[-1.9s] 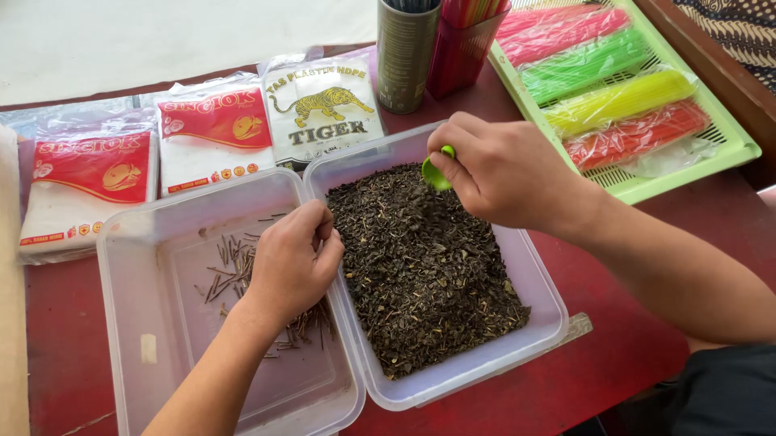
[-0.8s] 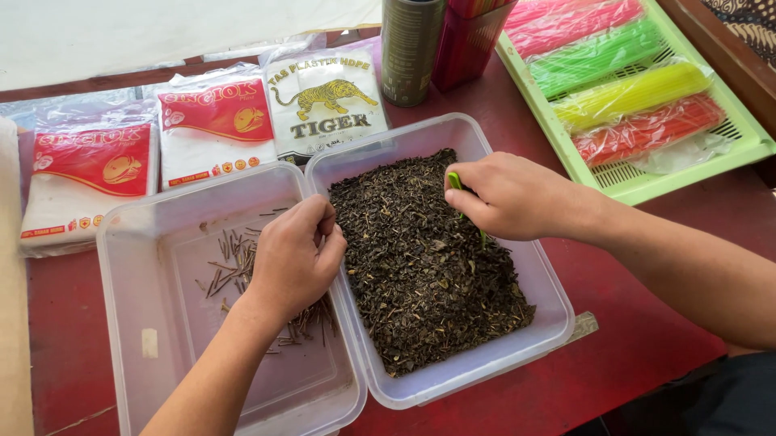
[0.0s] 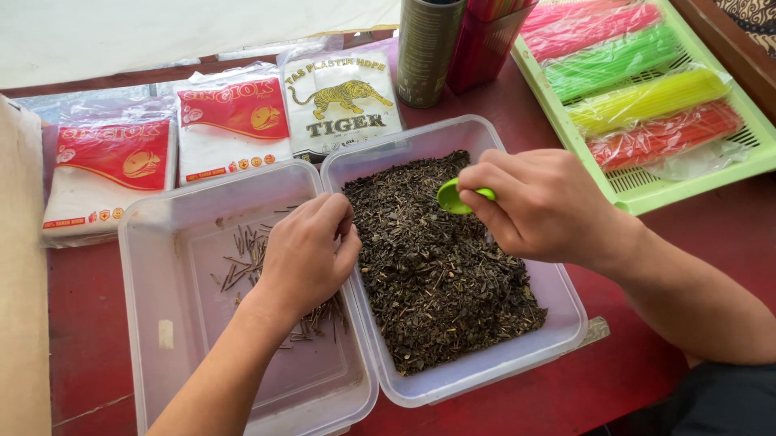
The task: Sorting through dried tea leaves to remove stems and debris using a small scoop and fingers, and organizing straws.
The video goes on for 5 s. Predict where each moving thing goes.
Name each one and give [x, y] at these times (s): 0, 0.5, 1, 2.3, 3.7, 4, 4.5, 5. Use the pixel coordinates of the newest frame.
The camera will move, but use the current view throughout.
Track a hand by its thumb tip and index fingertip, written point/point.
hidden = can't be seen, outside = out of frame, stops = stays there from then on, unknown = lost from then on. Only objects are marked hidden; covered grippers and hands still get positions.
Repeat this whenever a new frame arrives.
small green plastic scoop: [462, 195] [475, 232] [471, 230] [476, 211] [487, 206] [486, 209] [485, 208] [495, 205]
left hand: [351, 227]/[342, 232] [428, 296]/[422, 269] [432, 297]/[420, 284] [390, 239]/[385, 247] [390, 257]/[385, 251] [393, 258]/[393, 255] [393, 262]/[393, 258] [390, 265]/[392, 259]
right hand: [461, 193]/[464, 192] [487, 204]/[473, 212] [489, 205]/[478, 216] [503, 223]/[487, 212] [513, 216]/[503, 208] [512, 216]/[501, 208] [516, 206]/[503, 203] [525, 196]/[513, 196]

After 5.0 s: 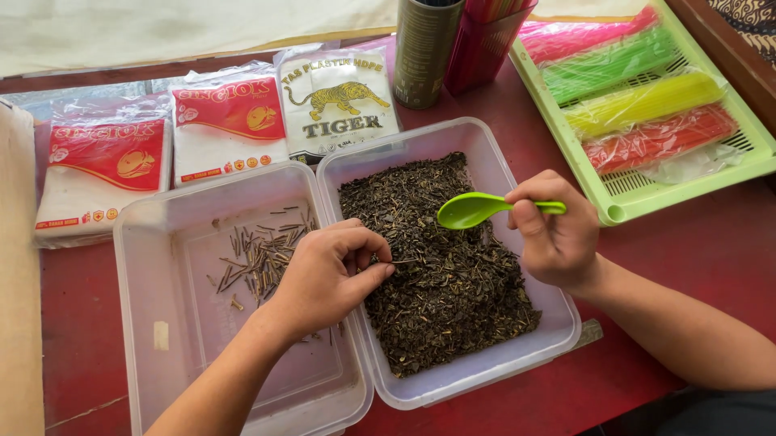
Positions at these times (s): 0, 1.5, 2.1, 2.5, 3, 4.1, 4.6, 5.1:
small green plastic scoop: [491, 207] [489, 218] [472, 227] [472, 228] [473, 228] [471, 179] [469, 200] [469, 192]
left hand: [386, 267]/[388, 261] [384, 239]/[392, 250] [386, 261]/[387, 256] [384, 249]/[386, 251] [370, 262]/[362, 267] [386, 265]/[375, 267] [382, 252]/[368, 256] [381, 248]/[369, 247]
right hand: [521, 199]/[509, 199] [512, 199]/[500, 207] [490, 226]/[483, 224] [489, 223]/[481, 224] [489, 220]/[482, 222] [496, 189]/[477, 174] [495, 196]/[478, 191] [491, 193]/[476, 186]

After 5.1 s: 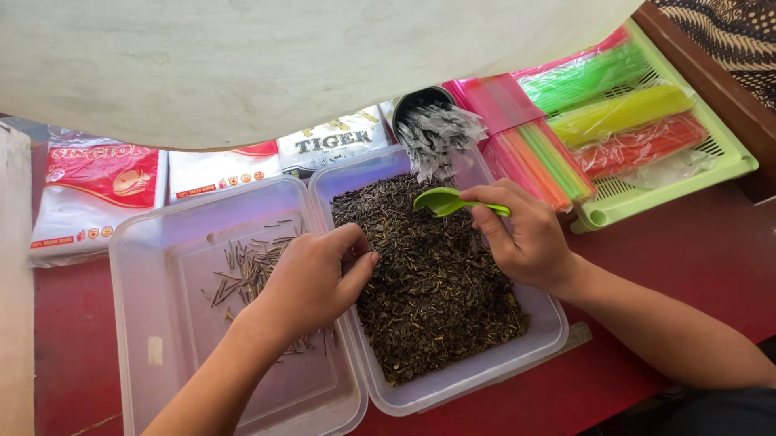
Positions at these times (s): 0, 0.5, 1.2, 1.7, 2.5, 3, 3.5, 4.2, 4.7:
small green plastic scoop: [456, 202] [455, 204] [454, 228] [460, 249] [464, 265] stops
metal can of wrapped black straws: [430, 124] [430, 124] [430, 124] [430, 124] [430, 124] [430, 124] [430, 124] [430, 124] [426, 102]
left hand: [373, 259]/[362, 257] [371, 259]/[362, 257] [373, 260]/[363, 258] [374, 261]/[367, 258] [378, 258]/[374, 257] [377, 261]/[372, 258] [364, 247]/[365, 231] [402, 183]/[385, 128] [402, 154]/[386, 89]
right hand: [476, 202]/[462, 195] [472, 206]/[459, 198] [461, 246]/[446, 234] [504, 318]/[460, 261] [498, 270]/[472, 251] [466, 227]/[465, 224] [487, 192]/[492, 174] [462, 158]/[444, 73] [436, 144]/[426, 71]

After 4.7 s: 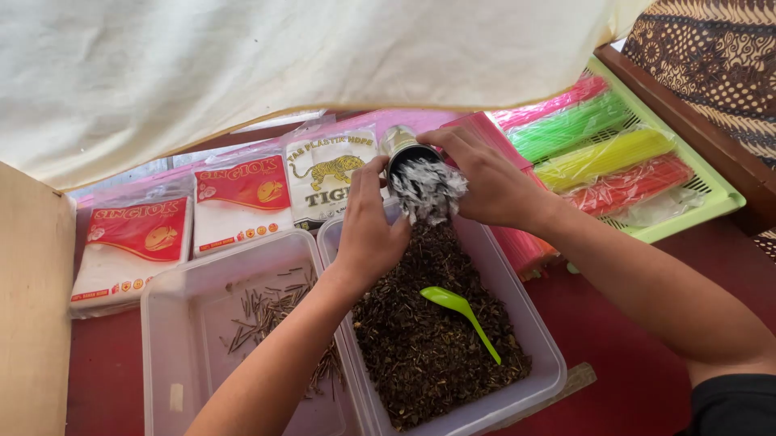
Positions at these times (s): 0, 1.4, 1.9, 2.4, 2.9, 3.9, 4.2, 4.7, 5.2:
metal can of wrapped black straws: [416, 170] [411, 124] [405, 114] [405, 121] [407, 121] [407, 114] stops
pink holder of colorful straws: [503, 194] [503, 194] [503, 194] [503, 194] [503, 194] [503, 194] [503, 194] [503, 194] [512, 172]
left hand: [401, 208]/[384, 153] [414, 167]/[374, 101] [410, 154]/[371, 91] [409, 166]/[368, 97] [415, 166]/[373, 96] [409, 166]/[385, 117] [449, 191]/[444, 160] [494, 231]/[493, 180] [471, 189]/[485, 163]
right hand: [431, 198]/[419, 136] [411, 142]/[425, 98] [411, 128]/[423, 81] [414, 134]/[426, 79] [411, 133]/[425, 87] [419, 143]/[442, 77] [475, 158]/[494, 124] [497, 178]/[522, 153] [512, 160]/[515, 148]

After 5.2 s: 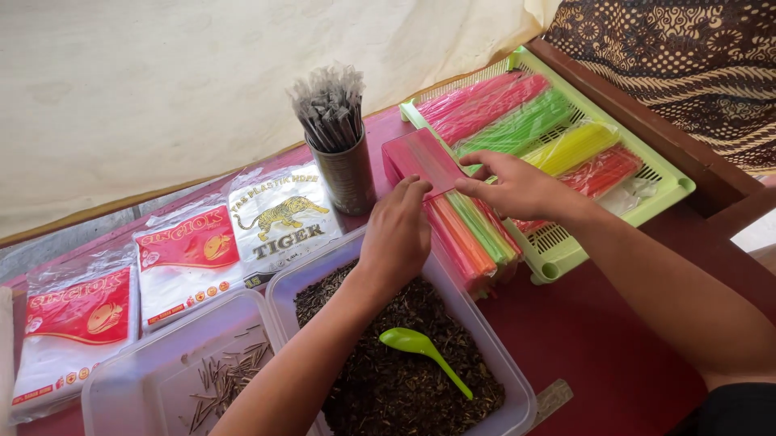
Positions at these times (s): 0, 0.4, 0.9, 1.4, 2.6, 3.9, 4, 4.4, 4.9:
small green plastic scoop: [427, 350] [427, 350] [427, 350] [427, 350] [427, 350] [427, 350] [427, 350] [428, 347] [395, 311]
pink holder of colorful straws: [450, 203] [449, 194] [449, 173] [435, 137] [402, 115] [401, 138] stops
left hand: [421, 216]/[430, 187] [407, 187]/[414, 174] [387, 161]/[398, 147] [382, 160]/[390, 137] [432, 232]/[379, 163] [366, 244]/[360, 226] [358, 263]/[356, 248] [349, 346]/[346, 338] [332, 360]/[333, 344]
right hand: [458, 180]/[462, 163] [470, 136]/[456, 144] [481, 168]/[457, 168] [446, 180]/[433, 156] [395, 182]/[425, 132] [430, 278]/[433, 257] [432, 350]/[443, 317] [438, 366]/[432, 335] [411, 303]/[412, 293]

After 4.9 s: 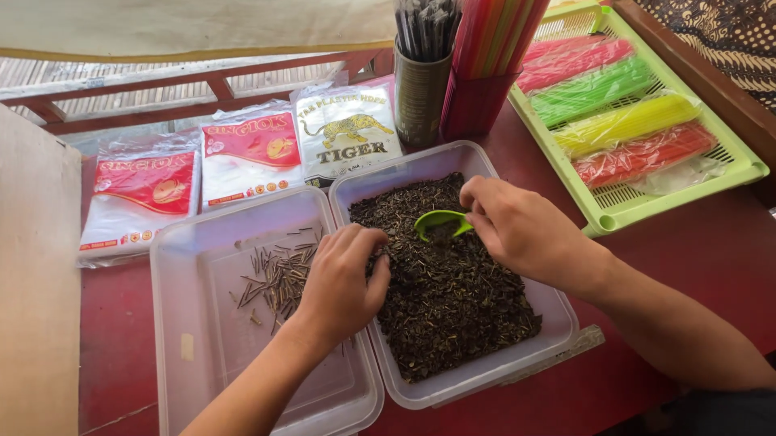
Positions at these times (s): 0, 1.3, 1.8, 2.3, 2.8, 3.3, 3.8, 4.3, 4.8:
small green plastic scoop: [451, 224] [452, 187] [440, 186] [433, 210] [438, 214] [437, 215] [446, 218] [443, 215] [440, 215]
left hand: [384, 258]/[386, 244] [381, 258]/[356, 199] [380, 245]/[385, 229] [388, 246]/[387, 233] [406, 248]/[392, 233] [400, 245]/[401, 241] [402, 239]/[396, 240] [404, 238]/[393, 244] [391, 229]/[388, 235]
right hand: [468, 219]/[471, 211] [456, 186]/[455, 185] [449, 194]/[439, 187] [447, 208]/[434, 205] [455, 191]/[445, 205] [456, 196]/[444, 207] [466, 232]/[449, 221] [459, 232]/[443, 219] [459, 231]/[442, 219]

